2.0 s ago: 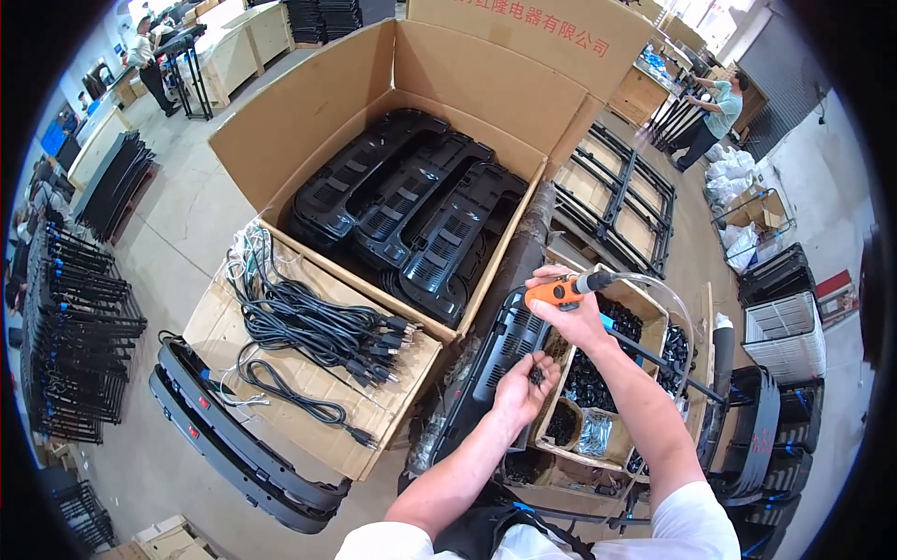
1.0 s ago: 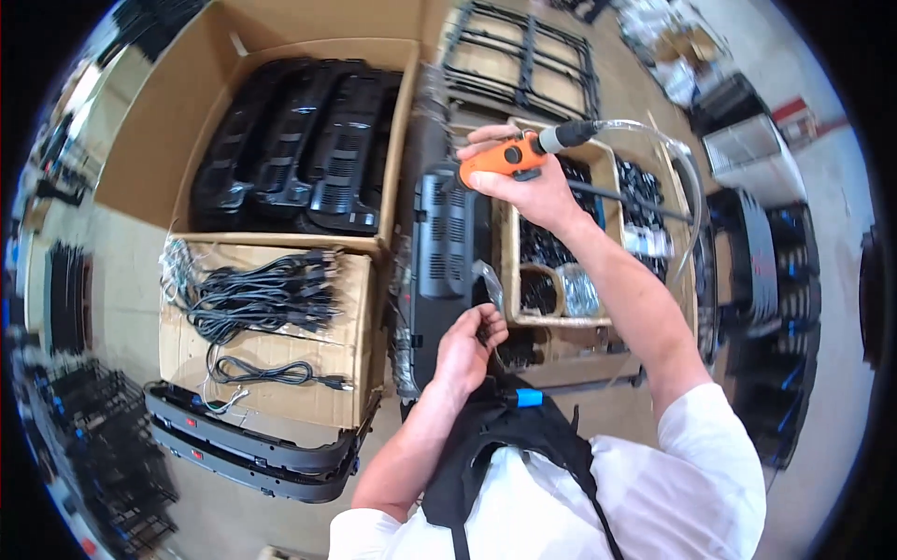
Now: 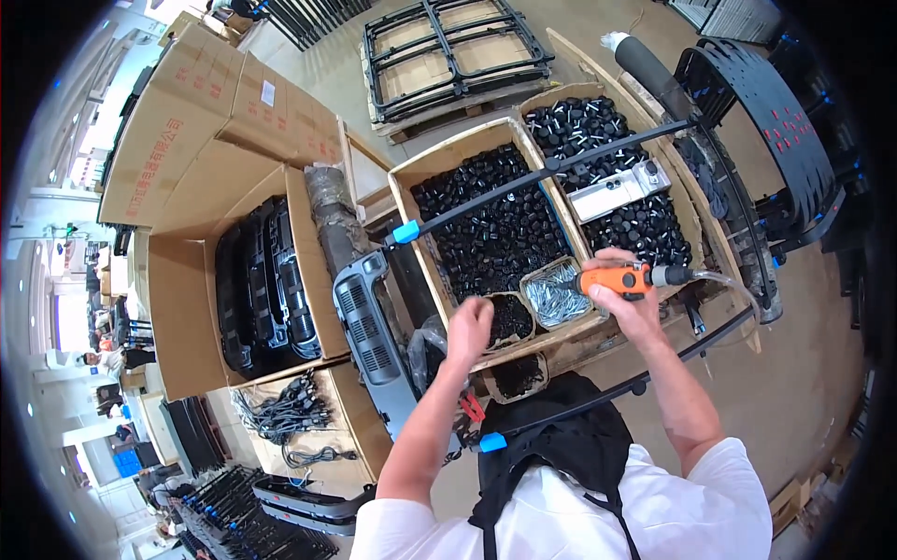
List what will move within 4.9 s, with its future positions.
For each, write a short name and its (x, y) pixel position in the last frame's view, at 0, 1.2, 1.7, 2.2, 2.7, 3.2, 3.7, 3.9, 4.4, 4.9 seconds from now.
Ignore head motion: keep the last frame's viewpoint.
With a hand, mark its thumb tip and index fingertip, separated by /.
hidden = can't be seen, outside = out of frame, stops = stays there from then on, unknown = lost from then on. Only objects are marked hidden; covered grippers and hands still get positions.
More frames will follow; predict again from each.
orange pneumatic screwdriver: (617, 281) (521, 244) stops
small silver screw: hidden hidden hidden (482, 362) (453, 389) (431, 405) (404, 411) hidden hidden hidden
left hand: (489, 307)/(487, 307) (486, 383)/(492, 366) (493, 373)/(501, 362) (465, 377)/(474, 368) (457, 394)/(464, 385) (432, 405)/(443, 398) (408, 415)/(417, 407) (404, 430)/(406, 424) (401, 428)/(404, 418) (415, 432)/(397, 417)
right hand: (594, 290)/(600, 255) (558, 297)/(555, 287) (562, 288)/(562, 284) (492, 355)/(492, 349) (455, 391)/(452, 387) (434, 410)/(429, 404) (410, 418)/(406, 410) (394, 411)/(392, 403) (403, 407)/(396, 396) (405, 408)/(390, 401)

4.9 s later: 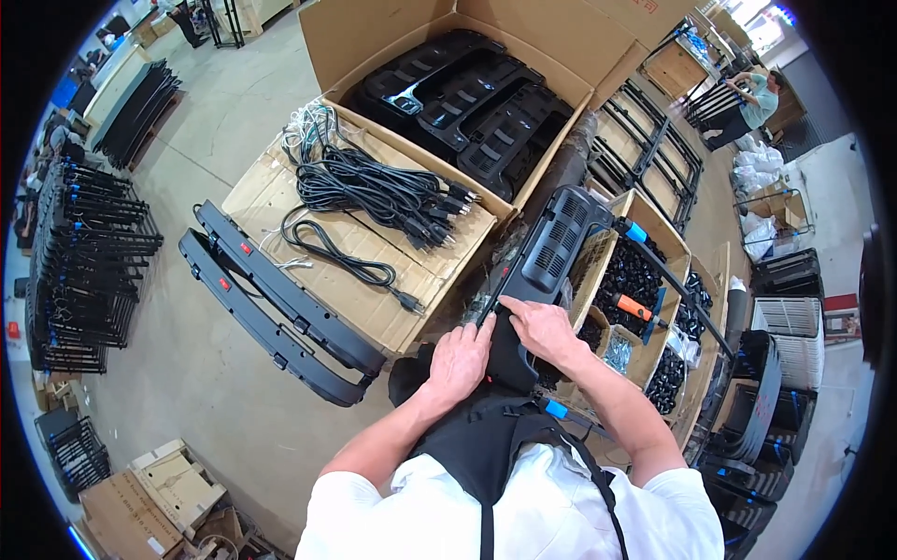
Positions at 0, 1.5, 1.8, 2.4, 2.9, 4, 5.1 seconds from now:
left hand: (487, 345)/(491, 317) (531, 302)/(541, 304) (523, 335)/(532, 336) (539, 355)/(544, 356) (560, 367)/(563, 368) (558, 322)/(561, 328) (580, 336)/(582, 342)
right hand: (515, 320)/(506, 301) (562, 245)/(564, 233) (548, 219)/(548, 210) (588, 251)/(587, 248) (561, 334)/(570, 319) (567, 330)/(565, 327) (624, 318)/(627, 317)

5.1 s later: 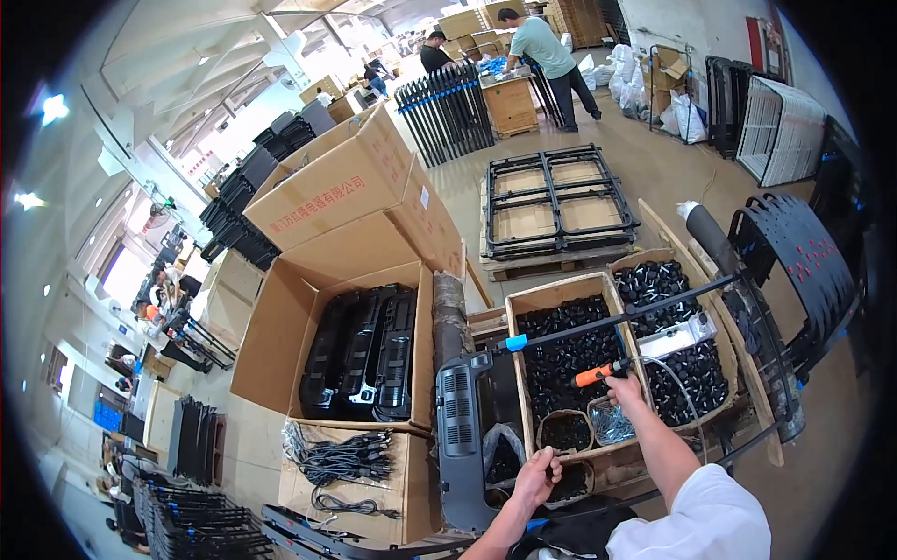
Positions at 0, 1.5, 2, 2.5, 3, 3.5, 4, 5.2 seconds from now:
orange pneumatic screwdriver: (596, 374) (568, 363) (511, 422) (489, 426) (482, 409) (470, 362) (455, 362) hidden
handful of small black screws: (548, 472) (497, 496) (479, 461) (473, 452) (470, 441) hidden hidden (471, 433)
left hand: (548, 448)/(558, 448) (484, 478)/(497, 478) (461, 446)/(473, 441) (455, 438)/(465, 433) (455, 428)/(466, 421) (489, 438)/(501, 429) (493, 438)/(505, 436) (454, 420)/(464, 412)
right hand: (606, 380)/(616, 370) (554, 373)/(561, 355) (487, 442)/(484, 413) (465, 444)/(464, 414) (456, 426)/(459, 397) (445, 382)/(445, 357) (433, 383)/(433, 363) unknown

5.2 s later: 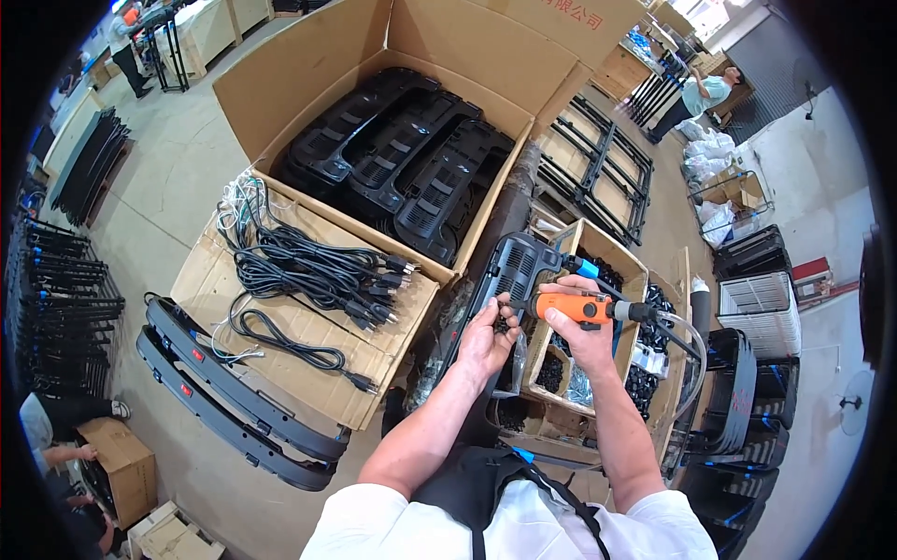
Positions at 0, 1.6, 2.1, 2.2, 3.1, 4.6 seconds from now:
orange pneumatic screwdriver: hidden (574, 338) (570, 387) (566, 390) (556, 395) (524, 374)
handful of small black screws: (500, 325) hidden (471, 409) (469, 408) (475, 405) (469, 416)
left hand: (489, 299)/(505, 298) (488, 388)/(499, 394) (468, 386)/(481, 381) (463, 385)/(476, 381) (468, 381)/(480, 377) (463, 391)/(479, 394)

